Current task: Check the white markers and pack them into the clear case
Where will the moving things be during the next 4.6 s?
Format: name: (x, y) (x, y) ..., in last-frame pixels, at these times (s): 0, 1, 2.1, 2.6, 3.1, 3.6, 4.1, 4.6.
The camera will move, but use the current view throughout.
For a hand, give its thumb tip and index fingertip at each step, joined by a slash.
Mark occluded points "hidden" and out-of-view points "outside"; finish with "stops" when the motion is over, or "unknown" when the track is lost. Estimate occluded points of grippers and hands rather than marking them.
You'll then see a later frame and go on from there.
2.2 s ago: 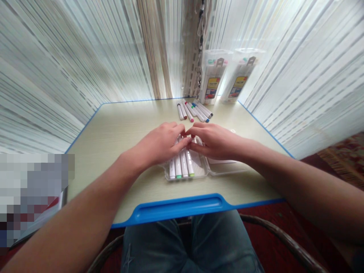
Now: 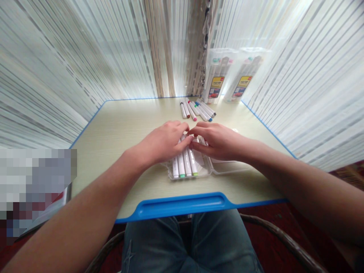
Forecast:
clear plastic marker case: (207, 162) (208, 161) (209, 163) (211, 165) (211, 171) stops
left hand: (192, 138)/(188, 138) (190, 137)/(186, 139) (190, 136)/(186, 139) (189, 132)/(185, 141) (192, 134)/(186, 144) stops
right hand: (191, 145)/(191, 140) (190, 146)/(190, 140) (190, 147)/(191, 142) (189, 150)/(188, 142) (188, 159)/(186, 146) (189, 157)/(185, 145) stops

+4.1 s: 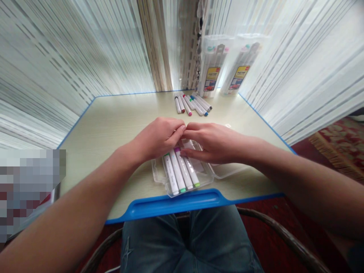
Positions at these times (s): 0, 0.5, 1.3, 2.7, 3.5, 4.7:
right hand: (183, 153)/(178, 140) (183, 153)/(178, 141) (183, 154)/(182, 145) stops

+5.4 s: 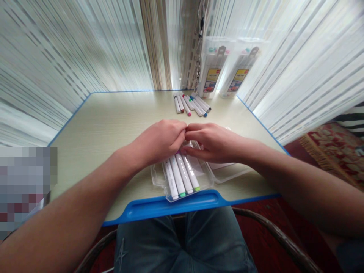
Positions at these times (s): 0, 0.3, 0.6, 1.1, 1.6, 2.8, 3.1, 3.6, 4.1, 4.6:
left hand: (185, 134)/(182, 142) (186, 133)/(182, 142) (186, 134)/(182, 142) (185, 134)/(182, 142) (185, 135)/(183, 142) (183, 133)/(182, 143) (180, 133)/(183, 142) (180, 134)/(182, 143) (174, 128)/(180, 131) (168, 121)/(176, 126)
right hand: (184, 151)/(182, 148) (184, 151)/(182, 148) (184, 150)/(181, 148) (184, 151)/(182, 148) (185, 151)/(180, 148) (187, 145)/(180, 146) (190, 144)/(180, 144) (189, 145)/(179, 146) (184, 146)/(178, 141) (169, 166)/(162, 146)

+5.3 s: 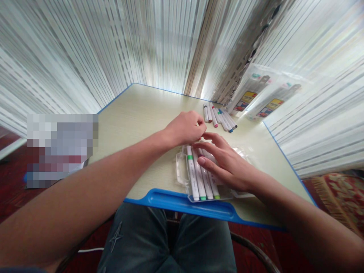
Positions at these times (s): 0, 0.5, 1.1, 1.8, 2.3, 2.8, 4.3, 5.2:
white marker with black band: (206, 114) (206, 114) (206, 114) (206, 114) hidden hidden (206, 113) (214, 109)
left hand: (203, 127)/(203, 135) (204, 129)/(204, 136) (202, 135)/(207, 136) (196, 120)/(193, 125) (190, 108)/(179, 116) (190, 111)/(179, 118) (221, 103)/(219, 116) (198, 94)/(200, 100)
right hand: (198, 162)/(192, 150) (203, 152)/(200, 150) (217, 136)/(214, 141) (235, 121)/(231, 128) (201, 113)/(204, 109) unknown

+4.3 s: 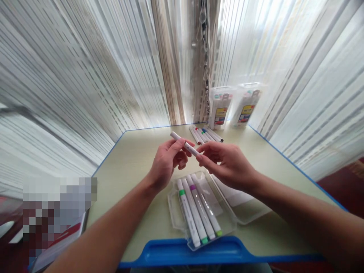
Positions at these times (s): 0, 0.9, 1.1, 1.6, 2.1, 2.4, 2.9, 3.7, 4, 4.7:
white marker with black band: (185, 144) (190, 138) (192, 138) (193, 140) (193, 140) (193, 140) (190, 141) (191, 144) stops
left hand: (187, 139)/(192, 146) (168, 135)/(172, 139) (169, 136)/(173, 140) (175, 140)/(178, 141) (175, 140)/(178, 141) (175, 139)/(177, 141) (173, 139)/(178, 141) (176, 140)/(181, 143) stops
right hand: (196, 159)/(195, 159) (212, 133)/(210, 135) (212, 132)/(213, 136) (210, 136)/(210, 135) (210, 138)/(209, 136) (209, 141)/(206, 135) (206, 139)/(204, 141) (200, 147)/(201, 149) (199, 148)/(202, 152) (198, 150)/(202, 157)

